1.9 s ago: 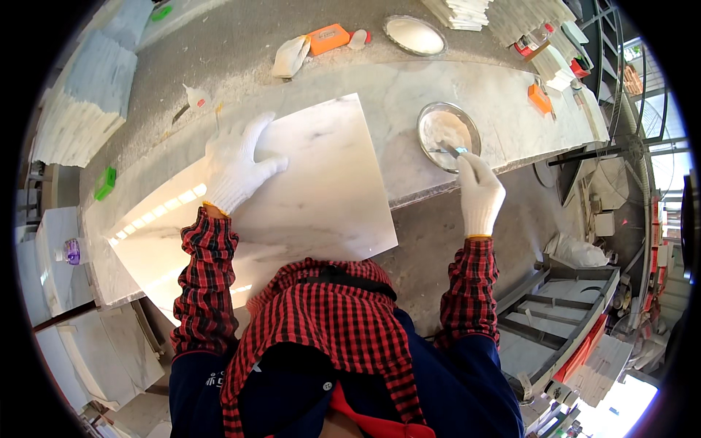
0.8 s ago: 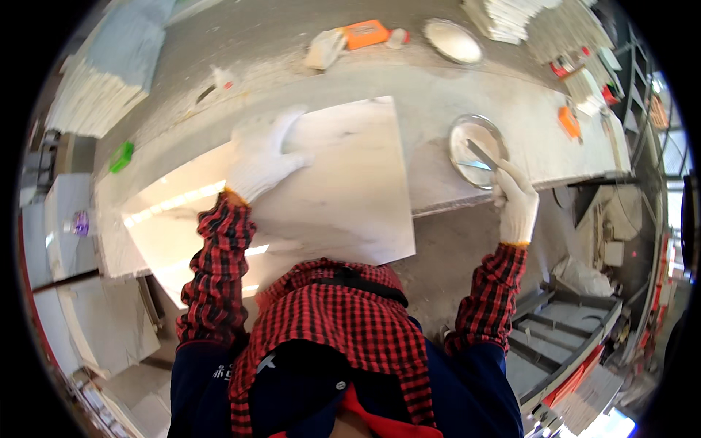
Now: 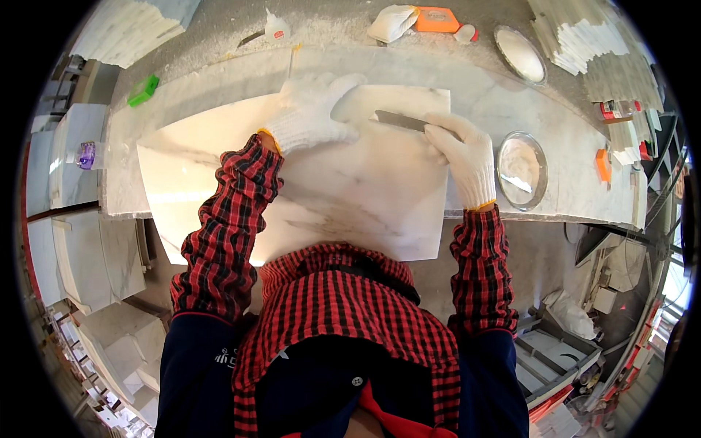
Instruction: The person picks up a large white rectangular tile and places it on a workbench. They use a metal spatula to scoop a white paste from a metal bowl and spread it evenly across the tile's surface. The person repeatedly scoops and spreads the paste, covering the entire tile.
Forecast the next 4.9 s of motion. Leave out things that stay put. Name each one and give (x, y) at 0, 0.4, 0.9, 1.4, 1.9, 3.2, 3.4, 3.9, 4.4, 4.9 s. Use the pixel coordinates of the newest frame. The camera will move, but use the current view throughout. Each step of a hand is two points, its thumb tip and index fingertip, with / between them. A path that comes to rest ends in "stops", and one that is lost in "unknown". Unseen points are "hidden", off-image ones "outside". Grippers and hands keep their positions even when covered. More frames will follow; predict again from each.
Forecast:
large white marble tile: (301, 172) (302, 173) (315, 172) (317, 172) (318, 169) (309, 172) (310, 173) (307, 174) (307, 178) (303, 179)
flat metal spatula blade: (401, 120) (396, 122) (451, 157) (482, 178) (517, 179) (449, 164) (449, 164) (466, 163) (538, 192) (457, 183)
left hand: (350, 134)/(356, 81) (350, 133)/(356, 81) (347, 133)/(356, 82) (348, 134)/(354, 83) (343, 135)/(349, 82) (344, 135)/(354, 86) (344, 135)/(355, 85) (344, 133)/(352, 83) (351, 140)/(358, 103) (395, 213)/(417, 201)
right hand: (432, 129)/(429, 122) (430, 129)/(426, 122) (480, 174)/(476, 163) (507, 201)/(504, 190) (534, 197)/(533, 188) (470, 184)/(471, 174) (471, 183)/(471, 173) (489, 186)/(488, 176) (551, 211)/(555, 203) (476, 206)/(477, 197)

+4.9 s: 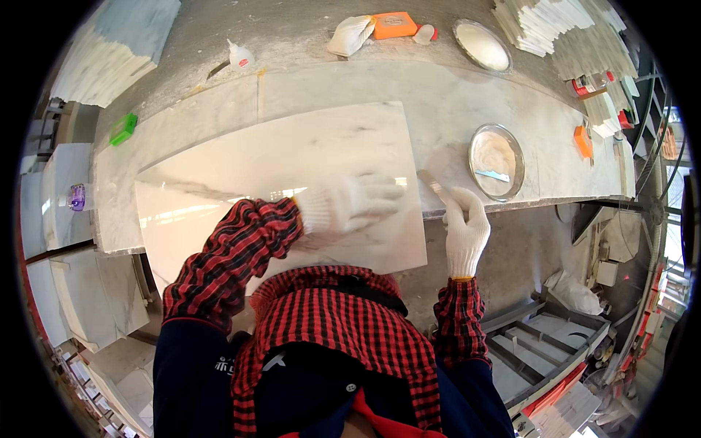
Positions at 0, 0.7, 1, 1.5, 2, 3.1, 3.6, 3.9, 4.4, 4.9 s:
large white marble tile: (285, 195) (285, 195) (285, 195) (285, 195) (285, 195) (285, 195) (265, 206) (269, 199) (268, 185) (272, 189)
flat metal spatula blade: (432, 184) (410, 192) (409, 178) (408, 168) (410, 177) (417, 133) (413, 122) (404, 118) (402, 117) (443, 121)
left hand: (373, 221)/(393, 207) (265, 129)/(260, 106) (266, 128)/(259, 108) (266, 128)/(260, 107) (266, 129)/(260, 108) (257, 124)/(253, 106) (163, 244)/(149, 238) (164, 284)/(163, 281) (136, 236)/(126, 236) (249, 77)/(233, 63)
right hand: (453, 204)/(454, 194) (422, 220)/(422, 198) (423, 203)/(422, 183) (420, 195)/(419, 173) (422, 204)/(420, 182) (432, 152)/(430, 137) (420, 148)/(424, 136) (414, 147)/(417, 134) (412, 145)/(416, 131) (440, 141)/(444, 133)

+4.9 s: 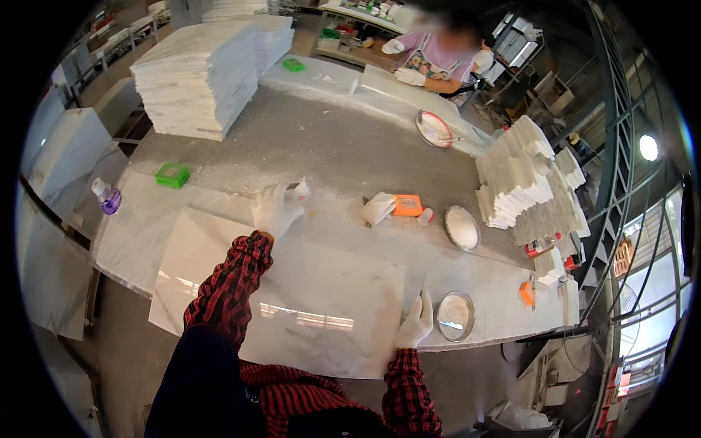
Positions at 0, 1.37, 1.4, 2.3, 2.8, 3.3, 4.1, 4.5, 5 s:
small white glue bottle: (299, 193) (342, 304) stops
left hand: (298, 207)/(288, 187) (340, 302)/(323, 305) (340, 301)/(324, 306) (339, 296)/(324, 308) (339, 294)/(325, 306) stops

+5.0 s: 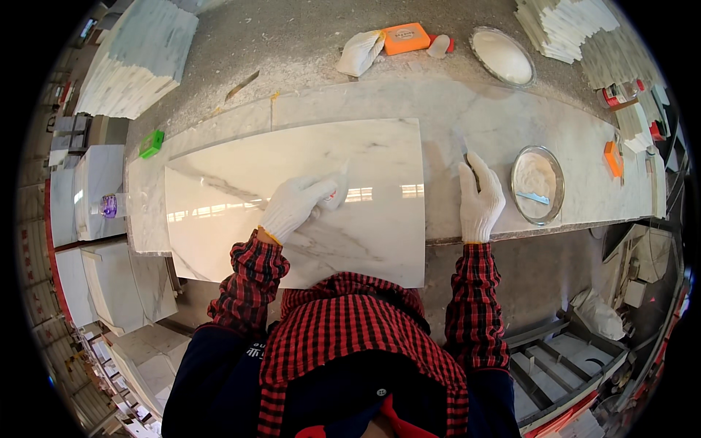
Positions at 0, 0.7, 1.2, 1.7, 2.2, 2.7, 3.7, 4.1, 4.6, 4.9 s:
flat metal spatula blade: (462, 147) (463, 145) (463, 146) (464, 146) (461, 140) (469, 146) (424, 210) (429, 223) stops
small white glue bottle: (334, 191) (375, 199) (378, 202) (377, 196) (270, 59) stops
left hand: (331, 182)/(330, 193) (373, 206)/(360, 208) (379, 197)/(369, 209) (375, 191)/(367, 203) (275, 69)/(272, 63) (267, 75)/(242, 69) (426, 230)/(436, 240) (428, 251)/(431, 247) (432, 253)/(434, 252) (433, 251)/(436, 250)
right hand: (465, 167)/(473, 155) (465, 167)/(472, 156) (464, 168)/(471, 155) (463, 167)/(471, 155) (464, 165)/(472, 155) (472, 164)/(477, 154) (457, 243)/(458, 224) (535, 195)/(543, 189) (549, 182)/(553, 178) (551, 185)/(555, 182)

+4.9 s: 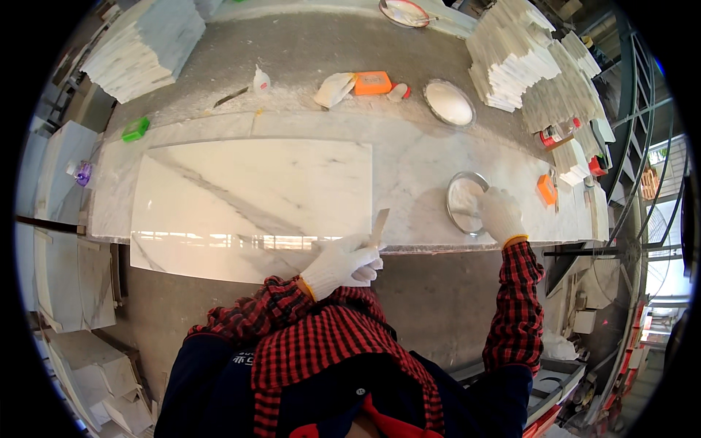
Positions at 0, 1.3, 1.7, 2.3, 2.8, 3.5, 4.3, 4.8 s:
flat metal spatula blade: (378, 228) (387, 235) (390, 226) (393, 228) (394, 232) (390, 229) (385, 232) (385, 234)
flat metal spatula blade: (468, 214) (468, 209) (464, 216) (466, 224) (472, 217) (387, 224) (403, 224) (401, 228)
right hand: (484, 208)/(488, 206) (484, 200)/(480, 198) (479, 219)/(475, 213) (477, 238)/(483, 223) (492, 233)/(492, 230) (405, 246)/(404, 241) (422, 244)/(414, 239) (415, 250)/(408, 245)

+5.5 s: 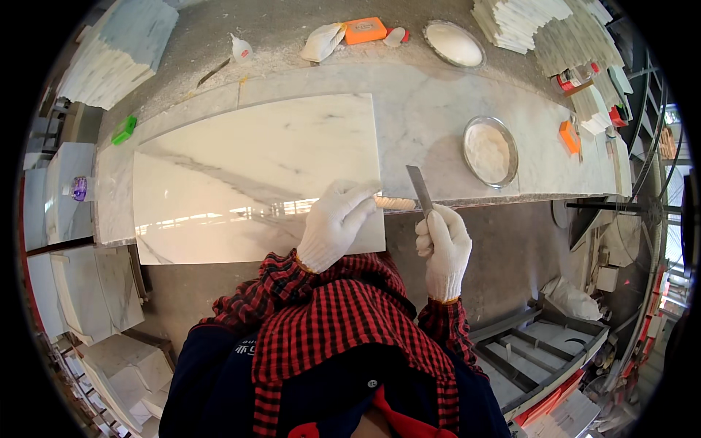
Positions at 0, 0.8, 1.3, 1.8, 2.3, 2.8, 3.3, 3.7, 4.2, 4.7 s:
flat metal spatula blade: (394, 203) (391, 197) (386, 198) (394, 196) (400, 193) (402, 197) (407, 205) (383, 192) (442, 226) (441, 262)
flat metal spatula blade: (419, 188) (375, 192) (407, 185) (401, 184) (391, 185) (436, 185) (494, 210) (505, 176) stops
left hand: (370, 206)/(374, 182) (363, 198)/(353, 178) (364, 199)/(357, 178) (370, 199)/(360, 179) (373, 198)/(362, 176) (373, 199)/(363, 175) (388, 206)/(383, 192) (346, 196)/(353, 190) (339, 237)/(354, 209) (328, 210)/(358, 197)
right hand: (437, 213)/(428, 208) (385, 222)/(385, 217) (405, 215)/(405, 208) (404, 216)/(404, 211) (399, 213)/(398, 209) (432, 212)/(428, 210) (498, 231)/(493, 228) (484, 199)/(486, 193) (440, 221)/(420, 218) (440, 259)/(423, 252)

